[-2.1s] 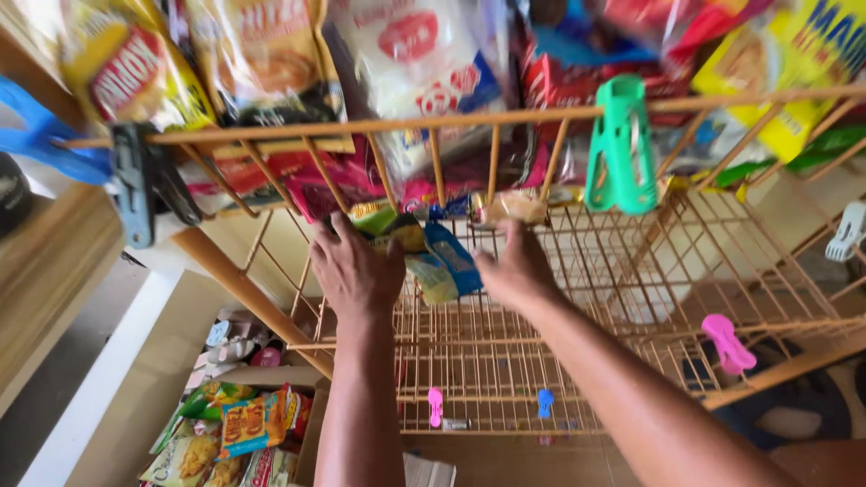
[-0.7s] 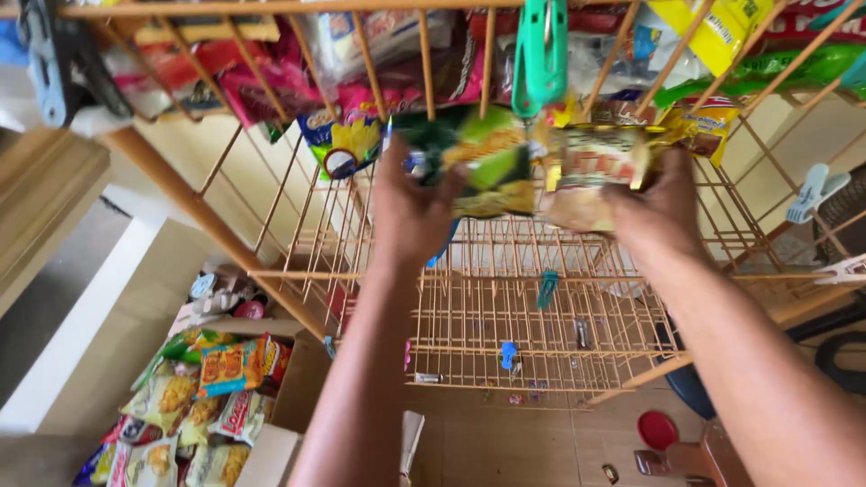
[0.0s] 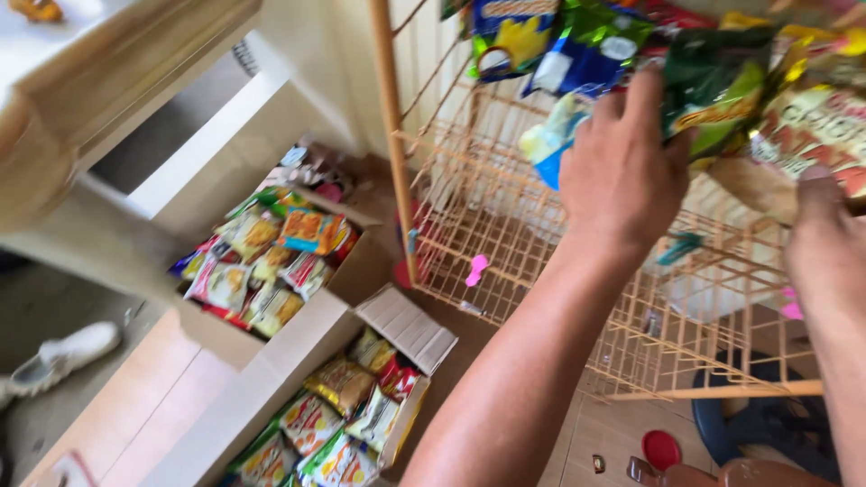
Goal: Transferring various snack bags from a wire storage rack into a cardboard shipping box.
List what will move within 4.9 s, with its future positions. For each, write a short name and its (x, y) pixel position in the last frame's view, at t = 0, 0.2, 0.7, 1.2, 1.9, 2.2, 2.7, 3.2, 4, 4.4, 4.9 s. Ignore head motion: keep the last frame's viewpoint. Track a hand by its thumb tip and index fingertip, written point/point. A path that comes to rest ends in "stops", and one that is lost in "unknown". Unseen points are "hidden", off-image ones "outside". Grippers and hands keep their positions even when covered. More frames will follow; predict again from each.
dark green Piattos chip bag: (717, 92) (596, 104) (244, 296) (323, 388) (354, 373) (353, 385) (343, 381) (343, 378) hidden hidden hidden
gold Crispy Patata bag: (805, 142) (658, 176) (337, 251) (324, 320) (350, 346) (345, 353) (352, 343) (353, 345) (366, 355) stops
yellow Funky snack bag: hidden hidden hidden hidden hidden hidden hidden hidden (734, 98) (734, 98) (755, 108)
left hand: (688, 138)/(646, 75) (573, 147)/(516, 79) (237, 327)/(205, 330) (316, 395)/(294, 405) (340, 389)/(338, 371) (335, 398)/(332, 382) (337, 400)/(336, 375) (335, 398)/(333, 375) (322, 276)/(311, 256) (492, 168)/(490, 148) (732, 122)/(706, 107)

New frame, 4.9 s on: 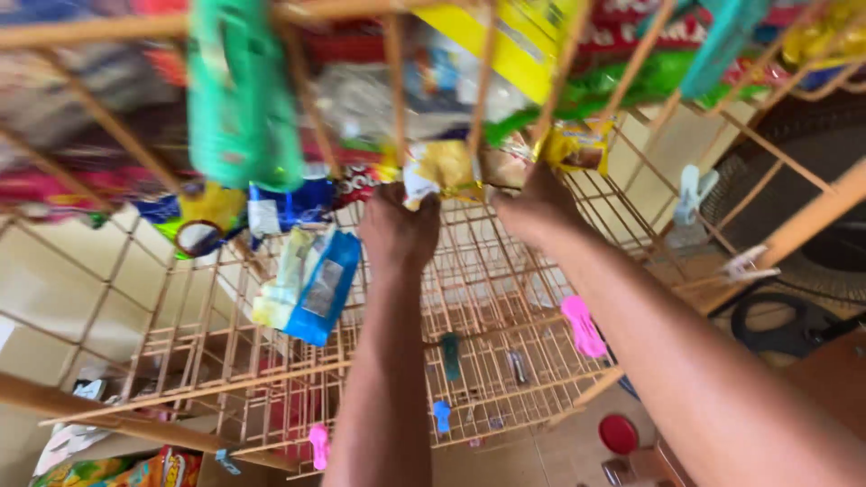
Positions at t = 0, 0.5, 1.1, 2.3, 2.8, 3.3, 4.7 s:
yellow Funky snack bag: (440, 169) (464, 185) (465, 163) (435, 236) outside outside outside
gold Crispy Patata bag: (507, 162) (508, 172) (535, 145) (540, 211) hidden hidden outside
left hand: (429, 190)/(403, 186) (456, 184)/(416, 171) (447, 184)/(421, 160) (380, 222)/(352, 216) outside outside outside
right hand: (494, 189)/(529, 166) (513, 167)/(558, 149) (536, 160)/(558, 148) (543, 187)/(543, 172) unknown

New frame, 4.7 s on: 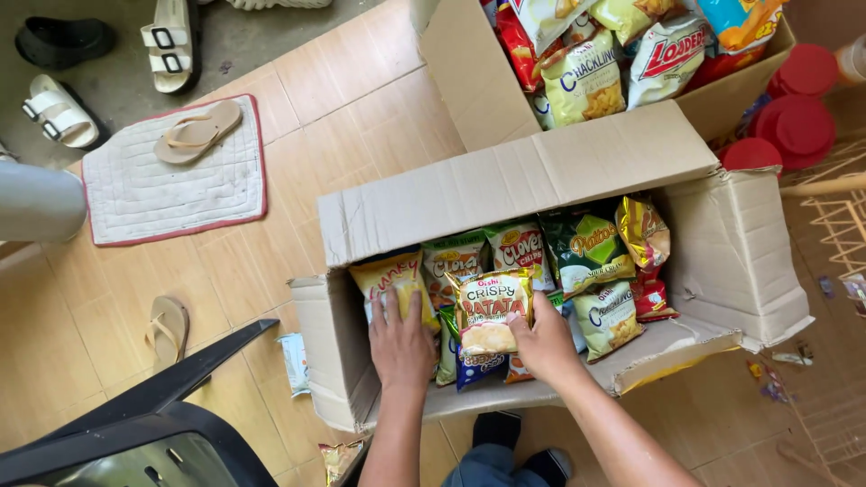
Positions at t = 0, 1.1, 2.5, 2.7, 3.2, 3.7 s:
gold Crispy Patata bag: (490, 311) (456, 280) hidden hidden hidden hidden
left hand: (417, 322)/(404, 285) (437, 336)/(418, 306) unknown
right hand: (510, 313)/(518, 304) (499, 301)/(507, 260) unknown

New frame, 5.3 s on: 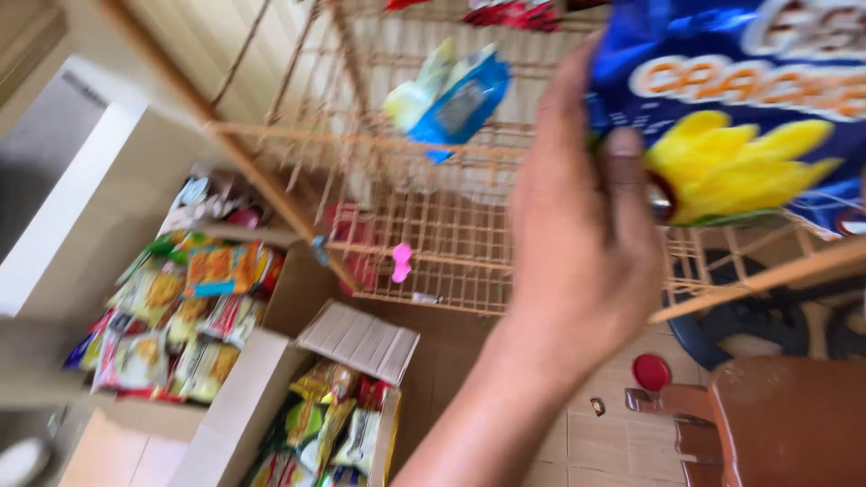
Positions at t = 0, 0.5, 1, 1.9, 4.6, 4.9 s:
blue Fish Crackers bag: (737, 108) (266, 240) (86, 481) outside hidden hidden
green and blue snack bag: hidden hidden (194, 366) outside hidden hidden
left hand: (628, 136)/(603, 44) (273, 303)/(220, 276) outside outside unknown

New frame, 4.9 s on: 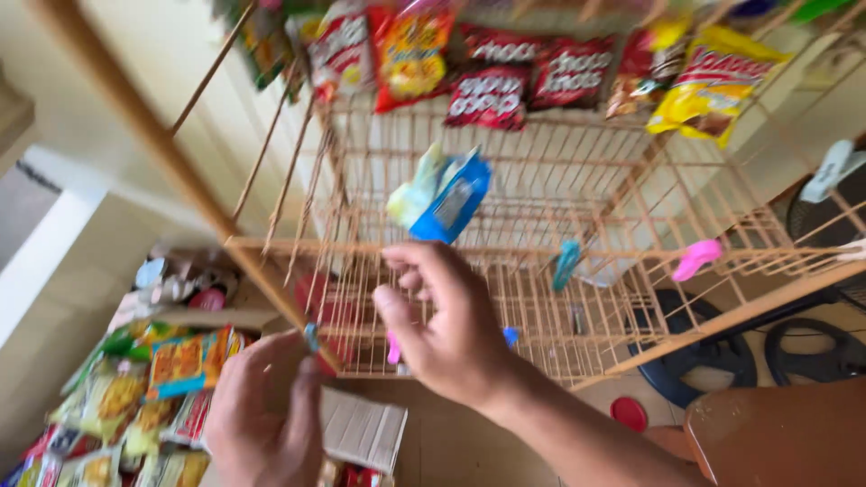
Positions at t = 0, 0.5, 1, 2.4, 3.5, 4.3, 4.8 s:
red Choco Knots bag: (489, 97) (489, 97) (499, 90) (574, 127) (601, 114) (513, 82) (223, 308)
yellow Loaded snack bag: (714, 84) (714, 84) (683, 89) (659, 112) (673, 93) (611, 66) hidden
left hand: (310, 364)/(290, 340) (550, 116)/(533, 108) (527, 109)/(490, 83) (574, 120)/(530, 111) (589, 117)/(583, 82) (481, 92)/(465, 36) (104, 369)/(70, 345)
right hand: (377, 300)/(385, 262) (663, 122)/(684, 105) (694, 102)/(730, 91) (692, 105)/(727, 90) (724, 92)/(755, 93) (651, 77)/(676, 41) unknown

